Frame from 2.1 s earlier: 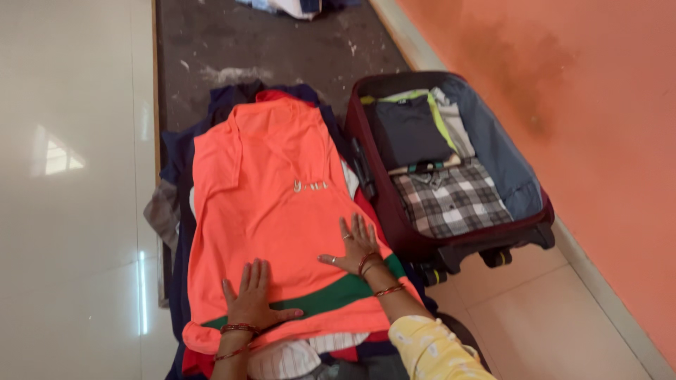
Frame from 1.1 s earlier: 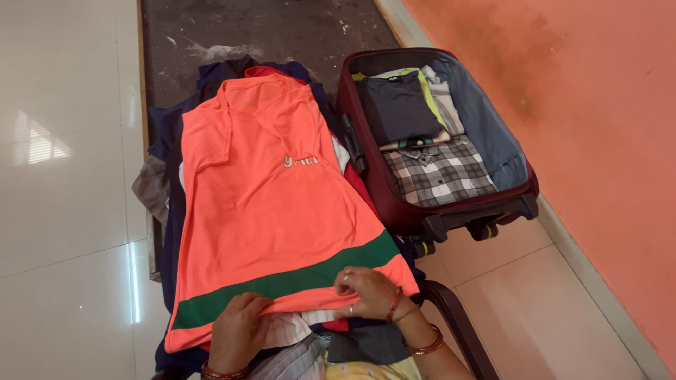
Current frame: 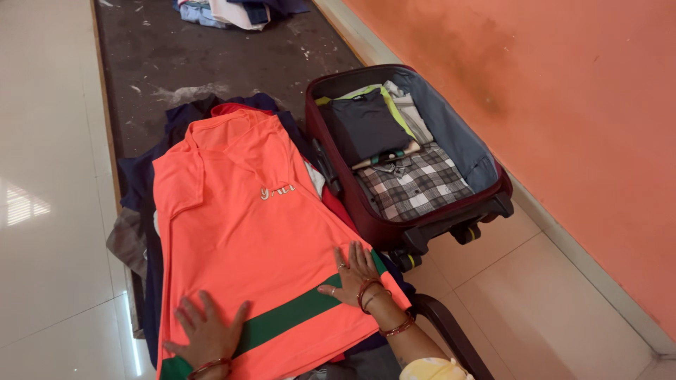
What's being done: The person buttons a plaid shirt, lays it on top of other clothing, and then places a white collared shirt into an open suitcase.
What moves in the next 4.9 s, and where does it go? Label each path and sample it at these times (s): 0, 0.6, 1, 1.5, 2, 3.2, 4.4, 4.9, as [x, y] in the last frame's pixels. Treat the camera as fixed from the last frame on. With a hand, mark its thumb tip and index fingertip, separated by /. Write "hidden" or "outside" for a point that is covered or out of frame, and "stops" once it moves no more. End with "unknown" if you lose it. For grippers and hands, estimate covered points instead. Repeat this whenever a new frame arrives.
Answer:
gray and white plaid shirt: [413, 183] [413, 183] [413, 183] [413, 183] [425, 175] [408, 169] [301, 279] [294, 294]
left hand: [249, 304]/[200, 291] [290, 278]/[245, 261] [290, 274]/[245, 258] [358, 221]/[334, 190] [380, 211]/[376, 206] [380, 157]/[355, 174] [233, 291]/[229, 279] [279, 278]/[279, 269]
right hand: [320, 289]/[340, 247] [317, 276]/[327, 237] [316, 255]/[317, 228] [381, 186]/[382, 169] [392, 217]/[385, 194] [403, 173]/[396, 175] [291, 315]/[290, 317] [304, 269]/[307, 264]

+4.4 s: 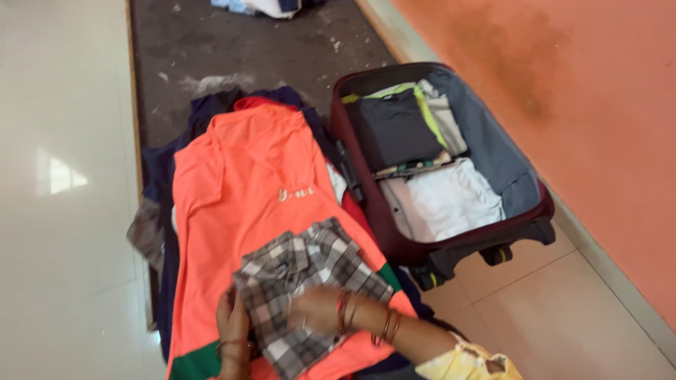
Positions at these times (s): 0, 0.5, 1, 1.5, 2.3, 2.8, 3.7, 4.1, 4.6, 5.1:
left hand: [238, 292]/[234, 279] [286, 283]/[286, 274] [301, 296]/[299, 294] [299, 294]/[294, 291] [298, 296]/[296, 292] [275, 300]/[271, 288] [313, 307]/[308, 302] [312, 306]/[303, 296] [308, 306]/[305, 300] [297, 304]/[291, 305]
right hand: [297, 324]/[295, 325] [312, 274]/[315, 269] [311, 281]/[314, 278] [309, 284]/[311, 282] [311, 285]/[317, 284] [329, 259]/[327, 257] [316, 303]/[320, 297] [319, 296]/[322, 292] [318, 298]/[316, 284] [321, 275]/[324, 265]

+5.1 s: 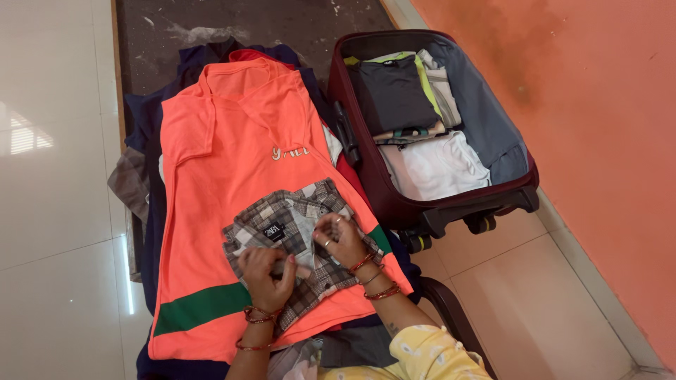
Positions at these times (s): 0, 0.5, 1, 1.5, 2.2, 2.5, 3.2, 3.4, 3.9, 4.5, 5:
gray and white plaid shirt: [301, 251] [304, 254] [304, 262] [284, 190] [299, 236] [301, 242] [299, 240] [297, 239] [297, 239] [299, 241] [301, 243]
left hand: [292, 257]/[286, 258] [270, 269]/[261, 253] [261, 319]/[272, 287] [278, 234]/[222, 203] [266, 271]/[235, 260] [292, 243]/[289, 243] [299, 247]/[295, 251] [295, 242]/[296, 249] [302, 256]/[294, 247] [290, 245]/[285, 242] [313, 281]/[309, 274]
right hand: [315, 235]/[318, 225] [308, 248]/[321, 191] [354, 240]/[350, 225] [321, 214]/[342, 167] [349, 234]/[349, 209] [309, 229]/[303, 213] [310, 239]/[309, 235] [301, 252]/[303, 243] [307, 246]/[306, 239] [314, 235]/[313, 227] [313, 238]/[315, 232]

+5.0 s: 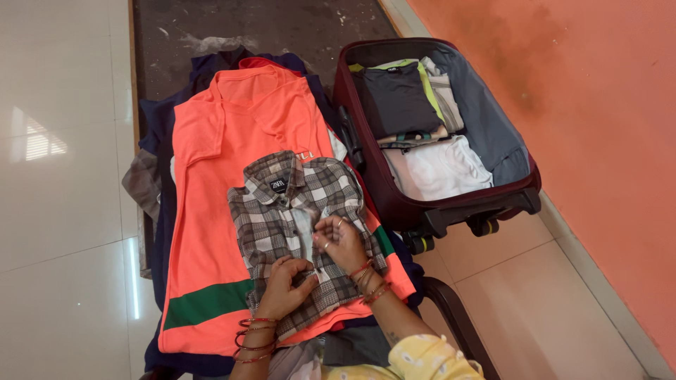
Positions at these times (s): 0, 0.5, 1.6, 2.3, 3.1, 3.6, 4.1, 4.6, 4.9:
gray and white plaid shirt: [304, 241] [300, 238] [297, 230] [291, 220] [296, 244] stops
left hand: [315, 278]/[312, 271] [317, 277]/[311, 272] [298, 278]/[279, 274] [247, 259]/[226, 259] [281, 240]/[277, 231] [294, 251]/[284, 246] [297, 259]/[291, 249] [287, 254]/[284, 249] [263, 247]/[232, 242]
right hand: [316, 236]/[317, 230] [314, 268]/[315, 264] [341, 237]/[344, 232] [328, 250]/[338, 231] [301, 254]/[300, 244] [292, 269]/[302, 252] [301, 252]/[300, 245] [302, 250]/[302, 243] [326, 233]/[344, 204]

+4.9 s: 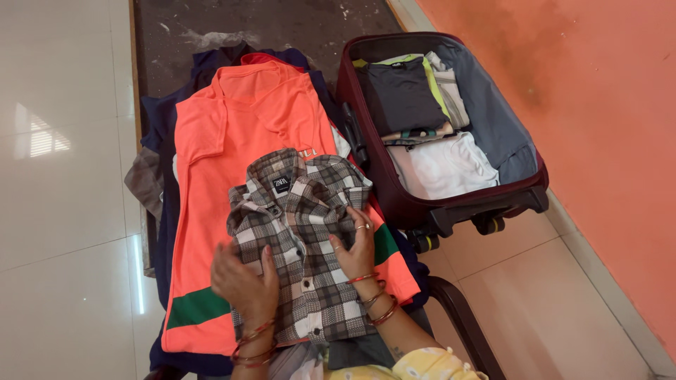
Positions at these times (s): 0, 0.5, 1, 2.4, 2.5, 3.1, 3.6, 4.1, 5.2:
gray and white plaid shirt: [300, 245] [294, 222] [290, 219] [294, 243] [294, 243] [293, 241] [294, 238] stops
left hand: [267, 250]/[237, 244] [251, 227]/[202, 190] [266, 261]/[247, 265] [295, 241]/[293, 236] [294, 238]/[290, 229] [294, 236]/[290, 235] [291, 230]/[285, 229] [292, 231]/[288, 229] [297, 233]/[291, 230]
right hand: [331, 235]/[349, 206] [345, 189]/[370, 144] [342, 248]/[352, 217] [300, 232]/[301, 231] stops

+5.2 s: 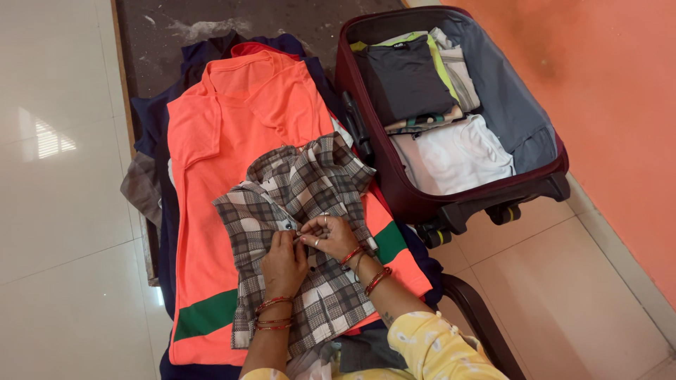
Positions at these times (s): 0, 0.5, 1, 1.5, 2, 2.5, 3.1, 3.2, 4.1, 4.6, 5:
gray and white plaid shirt: [300, 241] [301, 242] [297, 253] [293, 250] [295, 249] [304, 257] [317, 260] [317, 261] [302, 268] [299, 270] [300, 261]
left hand: [301, 240]/[294, 237] [300, 241]/[296, 238] [287, 249]/[283, 242] [311, 278]/[302, 266] [267, 261]/[225, 253] [252, 297]/[258, 302] [289, 284]/[269, 269] [286, 282]/[267, 266] [233, 253]/[247, 248] [288, 249]/[283, 257] [290, 264]/[280, 247]
right hand: [304, 237]/[303, 231] [309, 229]/[310, 226] [308, 275]/[310, 262] [319, 248]/[319, 236] [332, 231]/[349, 205] [365, 283]/[369, 271] [342, 239]/[365, 197] [353, 228]/[358, 203] [348, 233]/[357, 207] [315, 281]/[302, 272] [318, 261]/[319, 246]

